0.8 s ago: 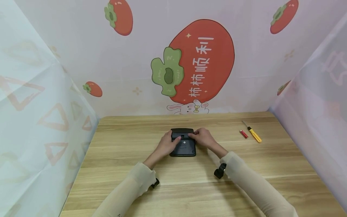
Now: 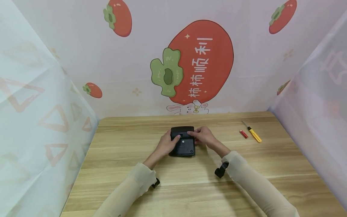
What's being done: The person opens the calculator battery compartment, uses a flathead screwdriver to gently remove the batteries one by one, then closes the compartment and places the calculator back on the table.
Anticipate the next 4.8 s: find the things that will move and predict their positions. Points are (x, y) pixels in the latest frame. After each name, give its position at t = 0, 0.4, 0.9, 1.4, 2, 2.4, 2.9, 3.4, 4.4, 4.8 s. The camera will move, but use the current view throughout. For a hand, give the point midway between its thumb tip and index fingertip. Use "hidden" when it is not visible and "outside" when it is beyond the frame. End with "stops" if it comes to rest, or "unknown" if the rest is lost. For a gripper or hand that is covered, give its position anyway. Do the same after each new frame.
black desktop calculator: (182, 142) (183, 140) (182, 138) (182, 136) (182, 133) (181, 132) stops
left hand: (173, 132) (175, 132) (176, 130) (177, 128) (175, 126) (175, 124) (173, 122) stops
right hand: (187, 136) (187, 134) (187, 132) (184, 129) (182, 124) (181, 123) (176, 124) (174, 127) (175, 128) (176, 128)

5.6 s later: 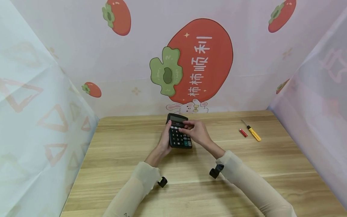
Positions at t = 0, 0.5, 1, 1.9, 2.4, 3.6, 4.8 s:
right hand: (179, 127) (182, 124) (183, 125) (185, 127) (184, 126) (184, 121) (184, 124)

